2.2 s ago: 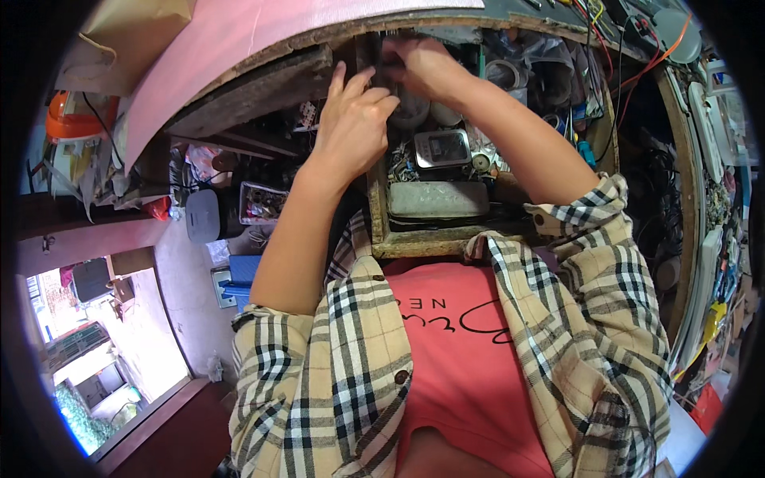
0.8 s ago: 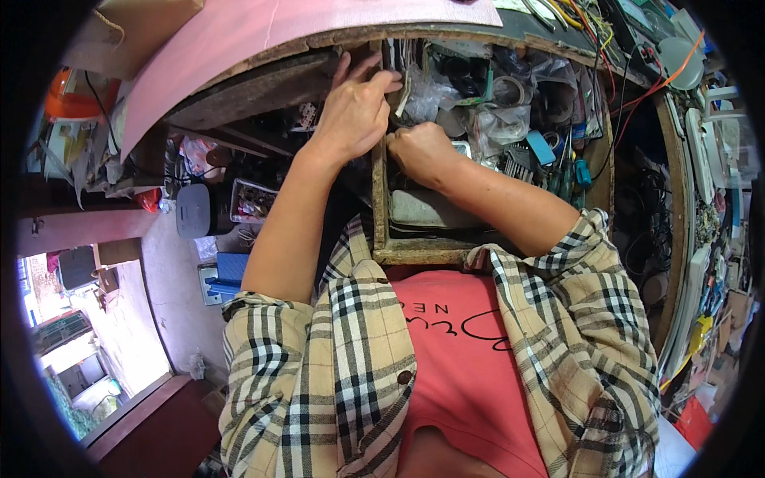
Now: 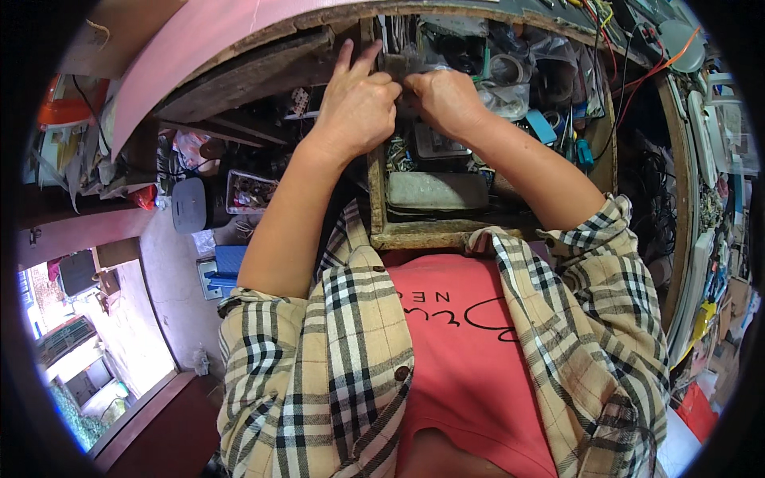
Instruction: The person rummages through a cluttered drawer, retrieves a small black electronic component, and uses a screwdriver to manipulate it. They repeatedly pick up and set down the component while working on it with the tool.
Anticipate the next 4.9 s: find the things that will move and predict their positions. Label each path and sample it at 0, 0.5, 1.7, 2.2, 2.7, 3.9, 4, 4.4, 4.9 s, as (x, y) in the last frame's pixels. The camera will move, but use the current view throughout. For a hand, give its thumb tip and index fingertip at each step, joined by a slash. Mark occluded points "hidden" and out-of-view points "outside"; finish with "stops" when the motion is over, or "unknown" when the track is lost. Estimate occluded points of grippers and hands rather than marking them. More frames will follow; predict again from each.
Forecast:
grey-green glasses case: (438, 190) (435, 192) (528, 105) (518, 112) (512, 123) (431, 198) (437, 196) (442, 191) (450, 184)
black-handled slim tool: hidden hidden (437, 208) (448, 213) (442, 230) (428, 163) (436, 164) hidden hidden
left hand: (385, 99)/(391, 90) (385, 100)/(399, 86) (368, 175)/(396, 162) (421, 218)/(415, 210) (421, 255)/(409, 225) (406, 172)/(406, 157) (416, 182)/(420, 154) (406, 213)/(416, 180) (421, 211)/(424, 172)
right hand: (408, 99)/(413, 89) (473, 184)/(464, 159) (552, 154)/(553, 115) (541, 157)/(542, 116) (538, 163)/(539, 124) (454, 223)/(440, 181) (455, 220)/(440, 179) (451, 214)/(451, 180) (465, 174)/(471, 163)

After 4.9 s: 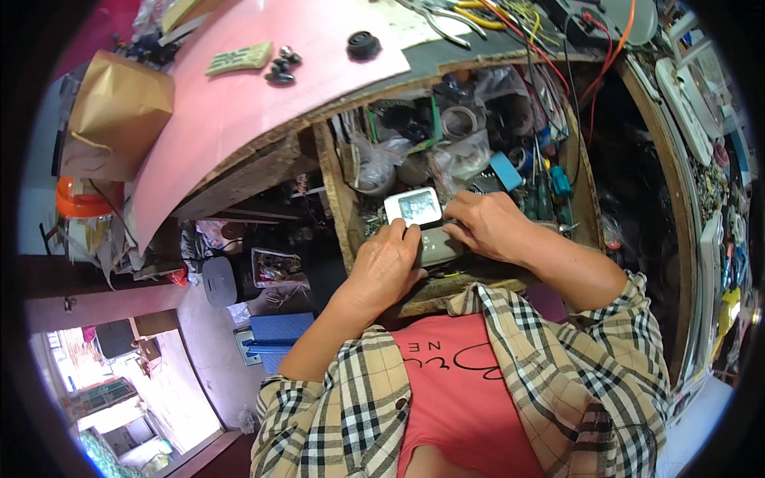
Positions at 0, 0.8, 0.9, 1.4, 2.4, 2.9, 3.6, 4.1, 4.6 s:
small black components: (283, 66) (283, 66) (283, 66) (293, 72) (281, 81) (275, 86) (351, 214) (451, 197) (484, 206)
left hand: (420, 271)/(414, 238) (291, 108)/(283, 95) (292, 80)/(282, 60) (301, 65)/(288, 71) (333, 63)/(320, 71) (291, 64)/(297, 80) (346, 190)/(363, 185) (409, 155)/(455, 167) (418, 164)/(451, 180)
right hand: (450, 232)/(454, 220) (453, 202)/(458, 195) (454, 198)/(459, 191) (482, 162)/(484, 157) (485, 187)/(488, 183) (486, 175)/(491, 170) (476, 175)/(479, 168) (469, 175)/(443, 180) (491, 177)/(468, 185)

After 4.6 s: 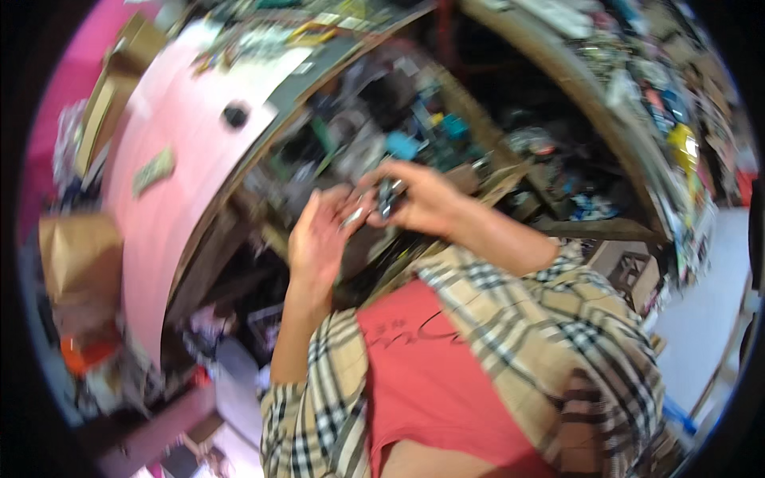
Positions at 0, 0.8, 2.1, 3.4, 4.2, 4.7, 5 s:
brown rectangular case: (461, 179) (461, 179) (426, 202) (451, 159) (401, 205) (323, 230) (332, 210)
small black components: (387, 196) hidden (317, 212) (310, 215) (266, 266) (273, 267) (296, 240)
left hand: (311, 192)/(349, 189) (371, 167)/(404, 155) (303, 179)/(325, 193) (296, 185)/(316, 192) (254, 235)/(269, 238) (262, 238)/(275, 243) (288, 210)/(301, 214)
right hand: (381, 166)/(365, 185) (372, 204)/(380, 196) (450, 199)/(435, 175) (474, 163)/(465, 156) (444, 210)/(418, 176) (357, 236)/(337, 224) (444, 157)/(433, 145)

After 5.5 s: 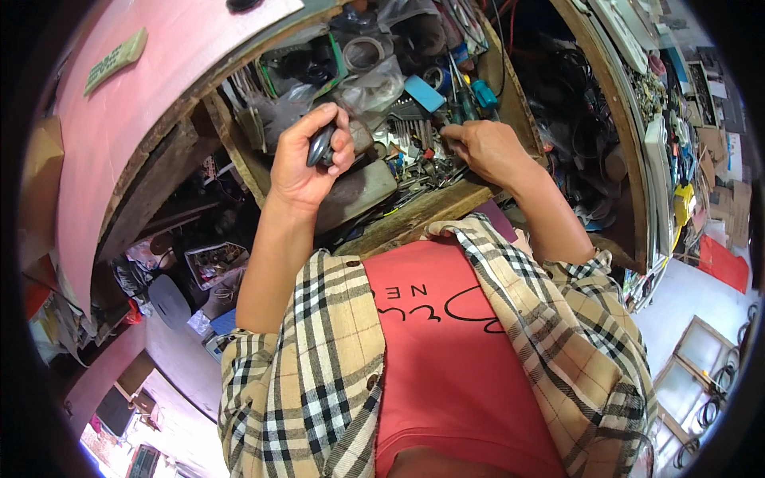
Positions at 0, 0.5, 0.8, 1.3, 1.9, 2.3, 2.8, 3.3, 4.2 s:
small black components: (322, 145) (327, 145) (324, 146) (318, 145) (321, 145) (322, 146) (365, 154) (368, 159) (335, 145)
small brownish round wheel: (378, 151) (378, 151) (378, 151) (378, 151) (378, 151) (378, 151) (383, 134) hidden hidden
left hand: (327, 107)/(342, 121) (332, 107)/(344, 123) (329, 107)/(341, 123) (322, 106)/(336, 122) (324, 105)/(340, 120) (324, 105)/(341, 121) (363, 114)/(383, 134) (362, 111)/(394, 139) (341, 116)/(355, 122)
right hand: (460, 145)/(452, 135) (464, 140)/(463, 138) (449, 151)/(441, 145) (451, 139)/(441, 133) (436, 164)/(439, 160) (440, 162)/(443, 164) (398, 128)/(396, 121) (397, 154)/(390, 128) (438, 171)/(431, 167)

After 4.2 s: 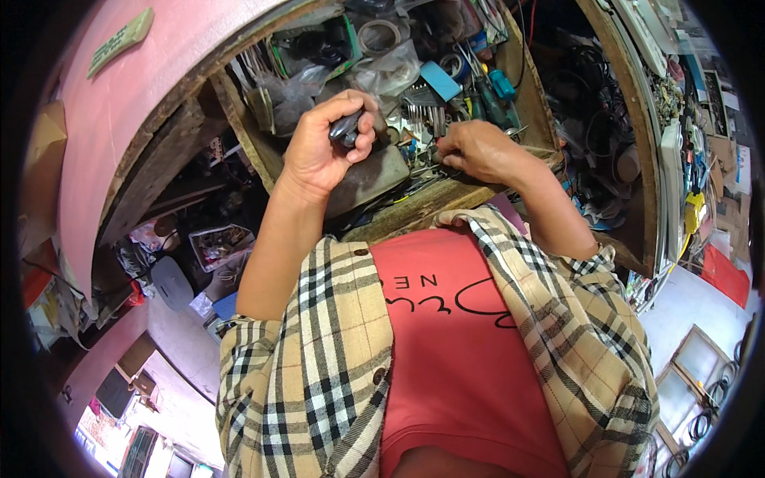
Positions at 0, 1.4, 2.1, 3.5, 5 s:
small black components: (347, 128) (337, 123) (366, 164) (356, 150) (358, 130)
thin flat metal screwdriver tool: hidden hidden (452, 139) (458, 108) (471, 94)
left hand: (355, 99)/(369, 106) (341, 92)/(358, 97) (401, 135)/(404, 147) (386, 118)/(384, 128) (362, 102)/(379, 104)
right hand: (451, 160)/(444, 155) (427, 186)/(428, 181) (473, 125)/(466, 124) (450, 109)/(436, 112) (465, 98)/(460, 90)

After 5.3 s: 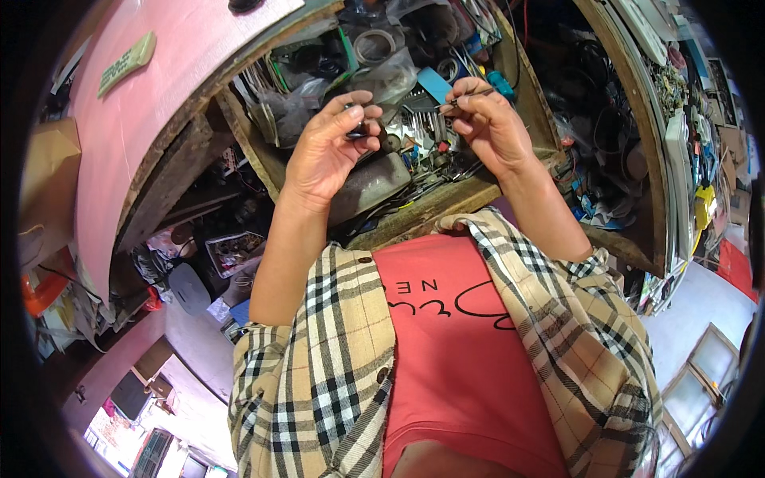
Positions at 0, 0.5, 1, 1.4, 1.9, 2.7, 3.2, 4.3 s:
small black components: (355, 123) (351, 130) (341, 125) (341, 125) (338, 124) (370, 140) (376, 145) (326, 133)
thin flat metal screwdriver tool: (471, 97) (462, 101) (392, 126) (389, 126) (393, 117) (401, 98) hidden (519, 69)
left hand: (354, 109)/(366, 98) (348, 103)/(365, 100) (333, 95)/(352, 98) (329, 96)/(351, 101) (328, 97)/(349, 99) (352, 95)/(388, 113) (359, 97)/(403, 115) (325, 103)/(340, 99)
right hand: (463, 98)/(459, 91) (449, 106)/(441, 105) (401, 139)/(396, 128) (398, 136)/(400, 119) (404, 130)/(403, 127) (399, 109)/(400, 104) (406, 123)/(406, 119) (485, 75)/(497, 87)

